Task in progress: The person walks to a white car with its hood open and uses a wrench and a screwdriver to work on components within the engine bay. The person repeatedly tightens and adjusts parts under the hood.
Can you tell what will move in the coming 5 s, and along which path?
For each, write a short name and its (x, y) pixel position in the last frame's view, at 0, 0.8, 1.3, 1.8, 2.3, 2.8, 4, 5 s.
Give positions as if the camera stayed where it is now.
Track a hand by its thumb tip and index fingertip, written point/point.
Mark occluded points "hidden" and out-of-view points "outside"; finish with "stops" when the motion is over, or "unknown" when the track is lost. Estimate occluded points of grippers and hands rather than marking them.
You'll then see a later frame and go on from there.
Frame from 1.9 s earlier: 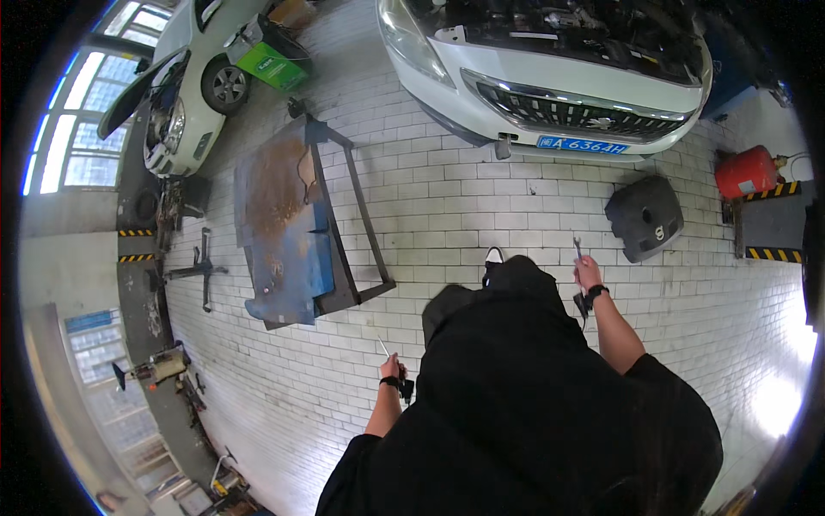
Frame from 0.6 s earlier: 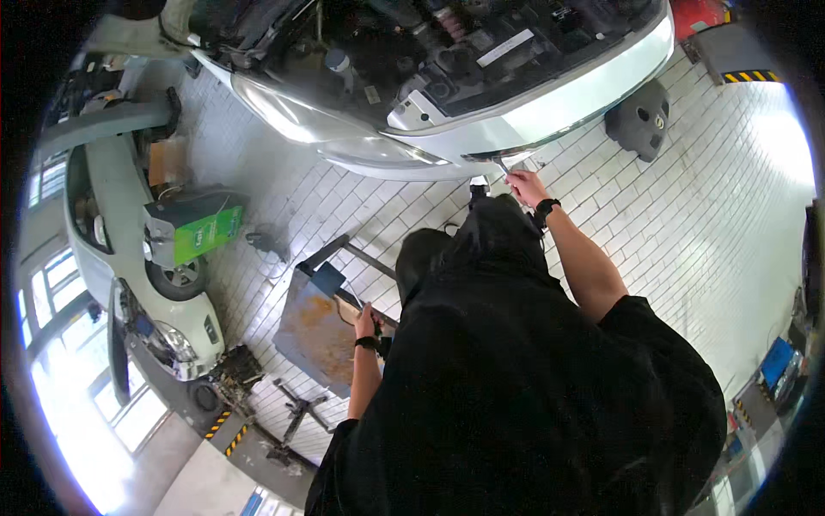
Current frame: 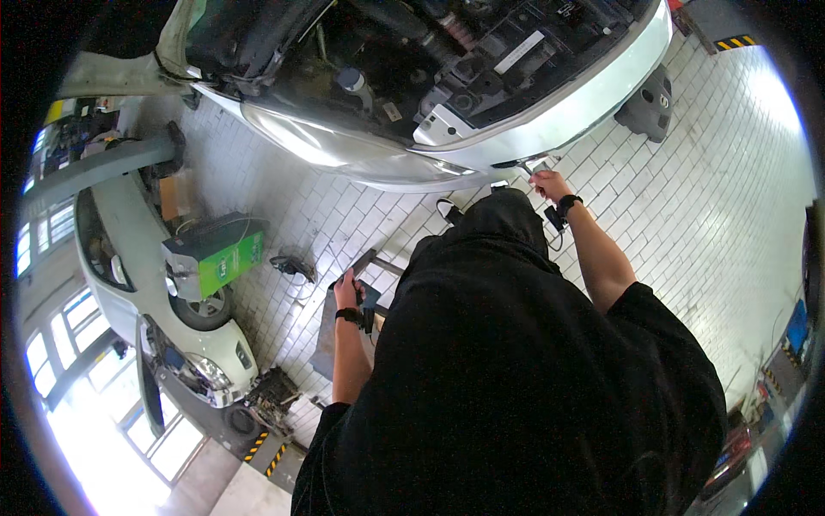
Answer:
silver wrench: (530, 172) (528, 173) (567, 182) (594, 183) (518, 174) (520, 170) (529, 170) (564, 247)
dark green-handled screwdriver: (348, 275) (340, 285) (362, 283) (370, 269) (362, 205) (477, 123) (464, 111) (461, 101)
left hand: (349, 268)/(353, 280) (348, 283)/(350, 294) (368, 274)/(370, 285) (372, 262)/(376, 273) (375, 196)/(371, 217) (488, 132)/(474, 139) (475, 121)/(460, 125) (471, 108)/(456, 112)
right hand: (531, 175)/(529, 182) (527, 179)/(524, 185) (567, 189)/(562, 194) (591, 192)/(589, 196) (527, 185)/(529, 184) (527, 181)/(525, 178) (526, 182)/(526, 183) (559, 253)/(557, 252)

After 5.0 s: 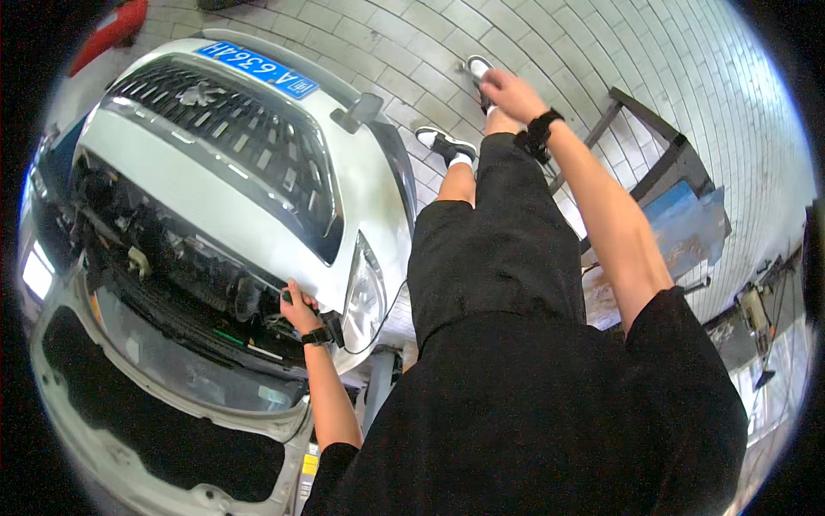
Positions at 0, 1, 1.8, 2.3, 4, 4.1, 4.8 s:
silver wrench: (472, 74) (395, 33) hidden hidden hidden hidden (362, 58)
dark green-handled screwdriver: (285, 295) (294, 270) (311, 266) (312, 265) (307, 273) (307, 273) (340, 284)
left hand: (290, 279)/(298, 290) (300, 257)/(311, 267) (312, 260)/(322, 269) (311, 258)/(318, 265) (310, 263)/(319, 272) (311, 263)/(319, 272) (337, 277)/(345, 285)
right hand: (479, 86)/(482, 82) (416, 39)/(420, 35) (368, 127)/(370, 123) (374, 106)/(376, 105) (358, 138)/(367, 135) (358, 138)/(368, 136) (371, 59)/(384, 53)

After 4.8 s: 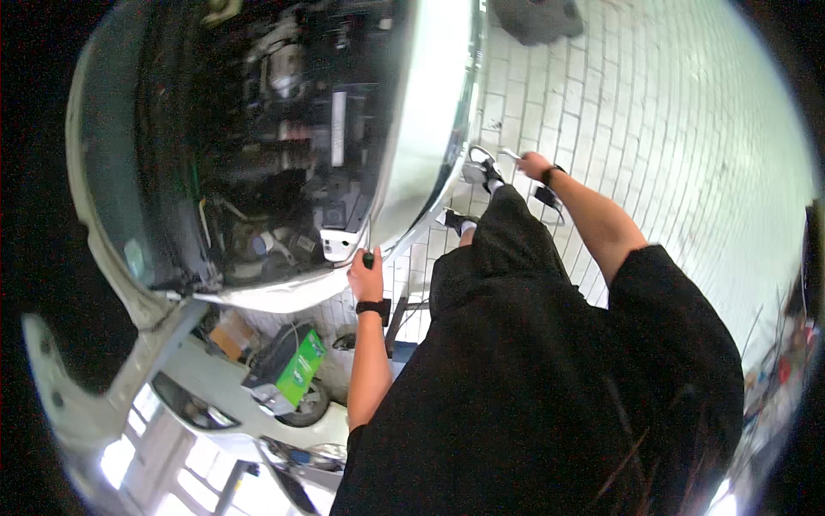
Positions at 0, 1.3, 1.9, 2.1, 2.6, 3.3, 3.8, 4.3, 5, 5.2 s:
silver wrench: (511, 155) (397, 288) (286, 324) (291, 290) (280, 287) (254, 251) (253, 261) (252, 269) stops
dark green-handled screwdriver: (369, 253) (377, 363) (309, 317) (307, 303) (308, 265) (336, 264) (278, 214) (247, 187) (258, 186) (259, 183)
left hand: (376, 247)/(368, 256) (378, 361)/(388, 350) (297, 317)/(316, 299) (296, 291)/(319, 278) (288, 291)/(292, 287) (267, 258)/(264, 257) (270, 268)/(262, 261) (269, 271)/(263, 264) stops
right hand: (515, 163)/(519, 167) (412, 296)/(416, 287) (337, 343)/(298, 319) (328, 309)/(299, 295) (321, 283)/(320, 263) (343, 284)/(349, 265) (278, 225)/(284, 206) (246, 192)/(246, 183) (260, 191)/(253, 182) (261, 190)/(255, 180)

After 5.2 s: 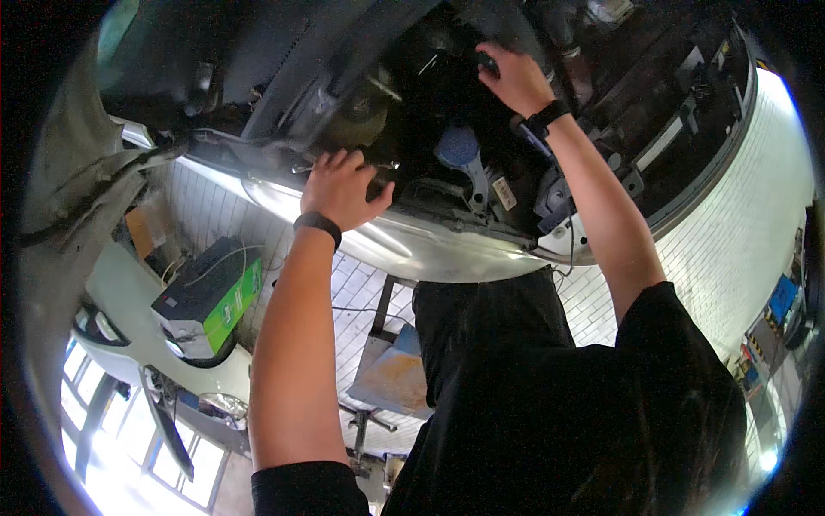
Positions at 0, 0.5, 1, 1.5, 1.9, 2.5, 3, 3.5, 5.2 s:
dark green-handled screwdriver: (483, 59) (481, 74) (486, 63) (472, 55) (475, 47) (461, 52) (455, 51) (452, 48) (447, 44)
right hand: (477, 68)/(477, 48) (479, 82)/(478, 60) (477, 70)/(489, 58) (462, 56)/(480, 42) (464, 54)/(483, 34) (448, 51)/(471, 32) (450, 56)/(461, 35) (447, 48)/(465, 35) (443, 46)/(451, 34)

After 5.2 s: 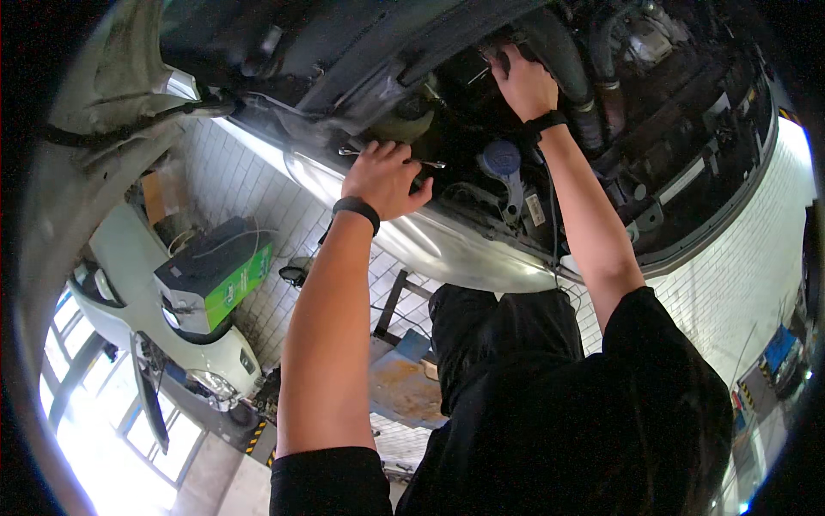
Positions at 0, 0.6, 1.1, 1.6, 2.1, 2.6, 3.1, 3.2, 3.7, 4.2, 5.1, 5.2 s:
dark green-handled screwdriver: (500, 59) (499, 58) (500, 56) (496, 49) (496, 41) (500, 38) (497, 37) (497, 38) (557, 78) (582, 102) (613, 158) (620, 157)
left hand: (426, 181)/(408, 175) (429, 183)/(408, 176) (428, 184)/(407, 176) (428, 184)/(407, 176) (428, 183)/(407, 176) (425, 184)/(411, 174) (425, 184)/(406, 176) (425, 184)/(405, 176) (423, 181)/(407, 171) (413, 182)/(409, 167) (394, 179)/(385, 169) (396, 177)/(385, 166)
right hand: (496, 60)/(505, 50) (497, 58)/(502, 45) (496, 55)/(505, 44) (493, 45)/(501, 27) (493, 35)/(508, 22) (493, 38)/(510, 27) (490, 36)/(511, 32) (489, 36)/(510, 31) (550, 68)/(555, 61) (589, 87)/(588, 93) (612, 143)/(617, 149) (622, 143)/(626, 147)

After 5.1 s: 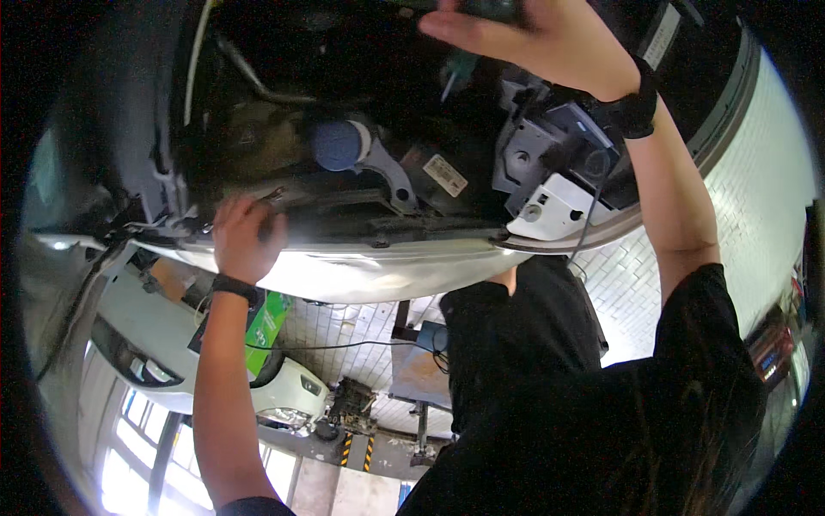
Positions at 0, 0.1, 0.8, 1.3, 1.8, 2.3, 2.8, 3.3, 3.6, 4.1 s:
dark green-handled screwdriver: (464, 54) (475, 43) (482, 59) (463, 96) (461, 99) (459, 103) stops
left hand: (277, 218)/(266, 211) (277, 216)/(265, 209) (275, 202)/(266, 202) stops
right hand: (433, 31)/(469, 33) (453, 18)/(482, 22) (452, 70)/(470, 41) (443, 107)/(451, 73) (441, 112)/(455, 78) (439, 121)/(455, 83) (442, 113)/(453, 79) (440, 120)/(452, 83) (438, 120)/(449, 83) (438, 123)/(445, 84)

